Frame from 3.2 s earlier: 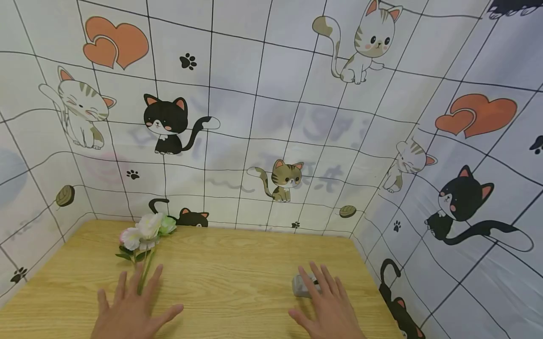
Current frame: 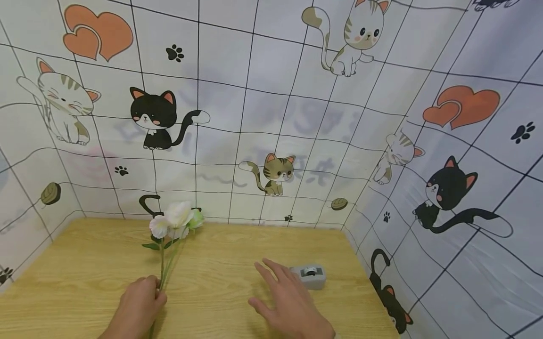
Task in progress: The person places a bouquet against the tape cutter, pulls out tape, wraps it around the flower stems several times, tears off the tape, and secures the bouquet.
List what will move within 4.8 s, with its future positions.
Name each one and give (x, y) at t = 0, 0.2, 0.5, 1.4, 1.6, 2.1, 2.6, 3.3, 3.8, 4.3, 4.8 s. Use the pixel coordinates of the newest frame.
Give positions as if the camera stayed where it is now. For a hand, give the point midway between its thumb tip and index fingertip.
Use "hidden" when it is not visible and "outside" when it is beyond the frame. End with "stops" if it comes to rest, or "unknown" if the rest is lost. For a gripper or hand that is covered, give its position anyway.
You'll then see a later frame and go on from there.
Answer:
artificial flower bouquet: (171, 240) (178, 239) (193, 240) (231, 245) (236, 246) (246, 247) (251, 247) stops
left hand: (162, 295) (171, 294) (187, 294) (223, 296) (229, 297) (241, 298) (247, 295) (257, 295) (258, 287) (274, 279) (292, 278)
right hand: (255, 280) (253, 281) (251, 281) (253, 289) (258, 289) (267, 289) (280, 287) (299, 278) (304, 276) stops

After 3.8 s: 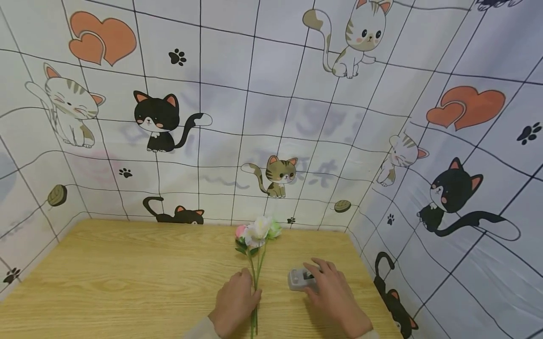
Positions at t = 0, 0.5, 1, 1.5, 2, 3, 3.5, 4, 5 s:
left hand: (260, 289) (276, 281) (294, 281) (304, 278) (298, 273) (293, 272) (270, 265) (249, 264) (249, 273)

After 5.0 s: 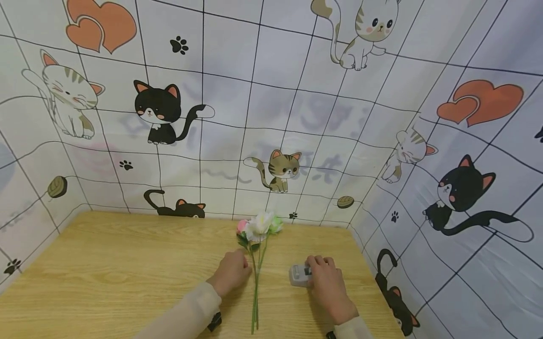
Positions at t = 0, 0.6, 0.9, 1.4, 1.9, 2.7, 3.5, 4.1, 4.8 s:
left hand: (250, 269) (248, 271) (259, 278) (257, 283) (259, 284) (264, 276) (267, 274) (271, 268) (270, 265)
right hand: (311, 274) (311, 275) (310, 275) (310, 275) (311, 275) (279, 280) (258, 304) (263, 307) (264, 307)

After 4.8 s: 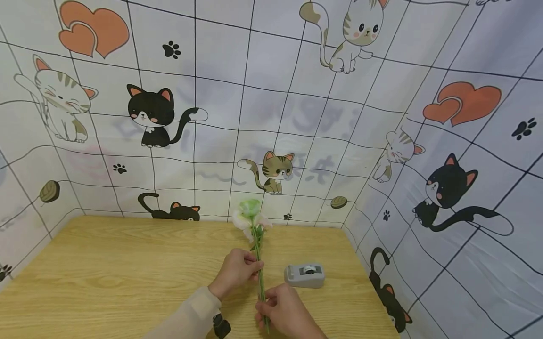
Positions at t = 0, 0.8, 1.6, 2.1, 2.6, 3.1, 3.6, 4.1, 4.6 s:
left hand: (265, 265) (266, 263) (270, 256) stops
right hand: (259, 307) (262, 296) (266, 296) (268, 300) (270, 288) (266, 289) (267, 291) (269, 293) (269, 295)

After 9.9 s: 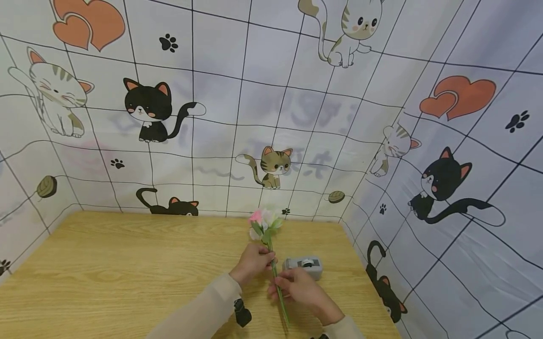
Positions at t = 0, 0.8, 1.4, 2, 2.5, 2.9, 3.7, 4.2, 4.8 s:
artificial flower bouquet: (269, 242) (271, 242) (272, 243) (274, 242) (273, 243) (274, 244) (280, 245) stops
left hand: (279, 256) (278, 259) (283, 260) (283, 259) (282, 260) (284, 260) stops

